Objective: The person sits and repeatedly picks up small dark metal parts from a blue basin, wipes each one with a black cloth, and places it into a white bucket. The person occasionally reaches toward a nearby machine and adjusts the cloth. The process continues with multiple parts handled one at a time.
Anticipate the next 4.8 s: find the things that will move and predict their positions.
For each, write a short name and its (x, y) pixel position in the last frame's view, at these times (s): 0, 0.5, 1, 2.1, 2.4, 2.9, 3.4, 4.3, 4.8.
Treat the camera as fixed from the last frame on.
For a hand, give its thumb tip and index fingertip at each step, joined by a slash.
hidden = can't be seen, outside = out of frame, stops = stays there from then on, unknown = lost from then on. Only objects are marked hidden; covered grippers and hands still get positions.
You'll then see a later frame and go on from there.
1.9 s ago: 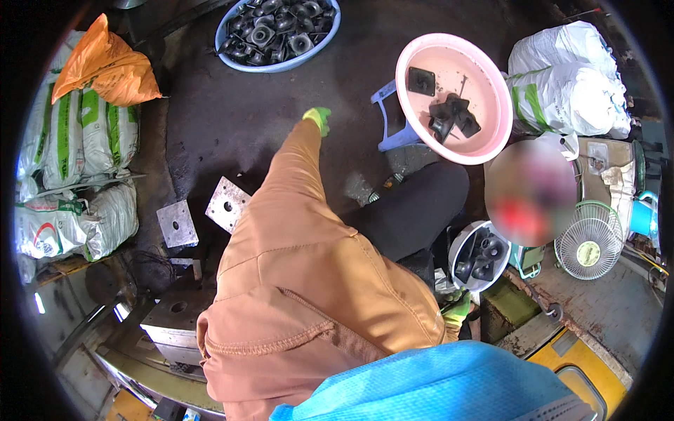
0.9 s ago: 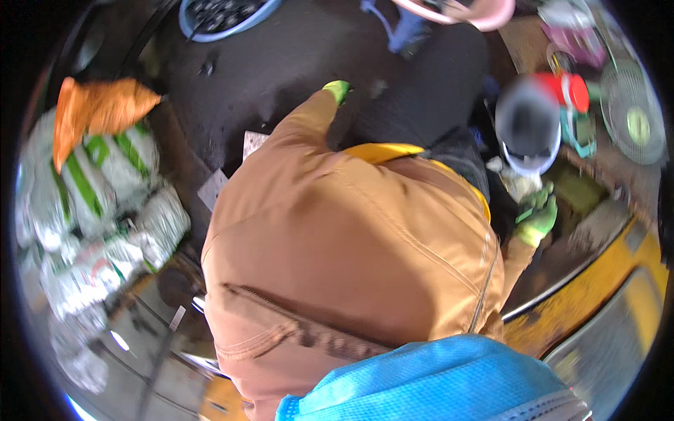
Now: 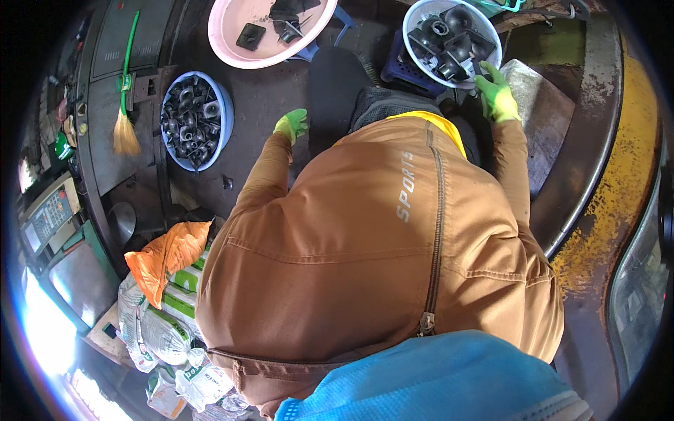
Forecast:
dark flanged metal part: (227, 183) (227, 183) (227, 183) (227, 183) (227, 183) (227, 183) (227, 183) (222, 182) (180, 168)
left hand: (302, 112)/(305, 112) (300, 130)/(304, 134) (332, 156)/(339, 159) (256, 173)/(250, 168) (312, 232)/(317, 227) (301, 211)/(304, 206) (218, 206)/(226, 213) (225, 180)/(226, 184) (184, 168)/(182, 172)
right hand: (476, 77)/(479, 66) (483, 63)/(479, 56) (516, 33)/(508, 24) (230, 34)/(232, 32) (212, 72)/(215, 70) (202, 129)/(203, 123) (214, 137)/(218, 131) (216, 163)/(219, 159) (201, 152)/(205, 147)

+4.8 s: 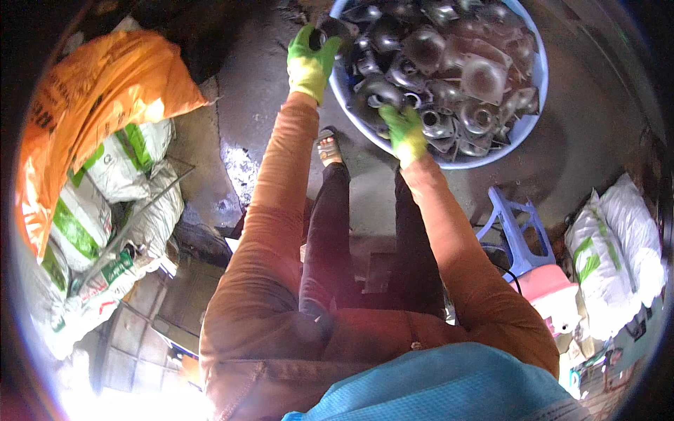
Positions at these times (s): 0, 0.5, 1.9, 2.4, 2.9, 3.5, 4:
blue basin of dark metal parts: (438, 74) (433, 76) (428, 83) (427, 85) (429, 85) (430, 86) (429, 80)
left hand: (333, 43)/(315, 29) outside (319, 73)/(320, 68) (316, 63)/(326, 65) (305, 62)/(316, 66) (306, 65)/(317, 69) (312, 78)/(323, 84)
right hand: (388, 107)/(395, 100) (538, 80)/(535, 86) (525, 139)/(509, 141) (517, 144)/(502, 136) (517, 143)/(501, 132) (520, 142)/(502, 130) (518, 137)/(502, 126)

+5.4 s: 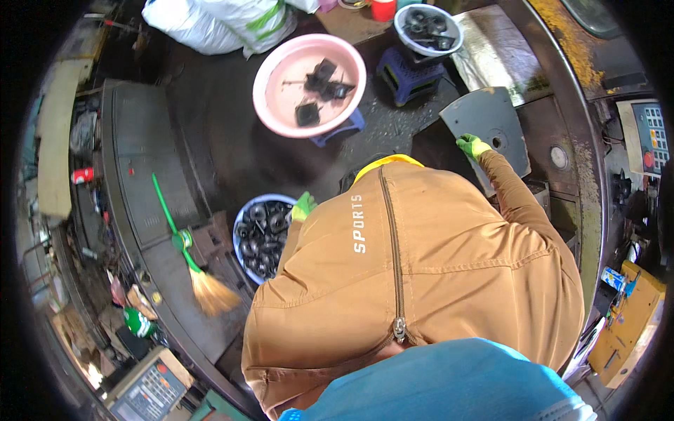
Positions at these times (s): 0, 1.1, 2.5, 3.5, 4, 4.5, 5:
yellow sliding machine door with window: (584, 37) (584, 37) (584, 37) (581, 29) (561, 2) outside outside
left hand: (305, 195)/(311, 195) (352, 72)/(356, 77) (424, 36)/(427, 36) (404, 55)/(407, 58) stops
right hand: (457, 141)/(460, 136) (476, 130)/(479, 133) (513, 10)/(503, 7) unknown

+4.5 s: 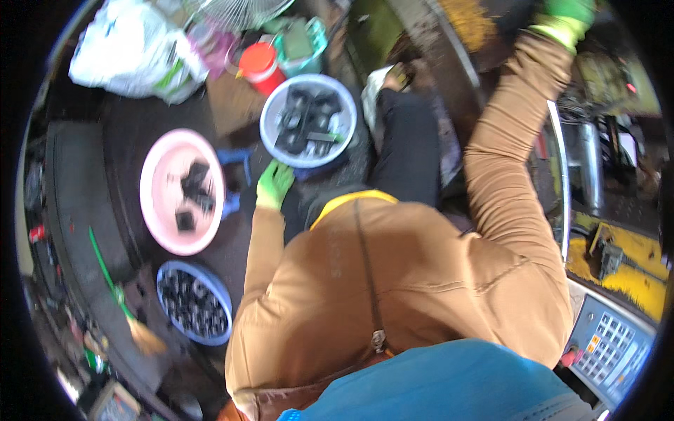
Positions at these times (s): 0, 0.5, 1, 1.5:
yellow sliding machine door with window: (495, 21) (474, 22) stops
green-handled metal tool: (323, 137) (323, 137) (305, 135) (328, 113)
dark flanged metal part: (319, 148) (319, 148) (322, 141) (359, 100)
left hand: (273, 163)/(280, 158) (272, 164)/(280, 160) (305, 126)/(294, 117) (319, 117)/(313, 106)

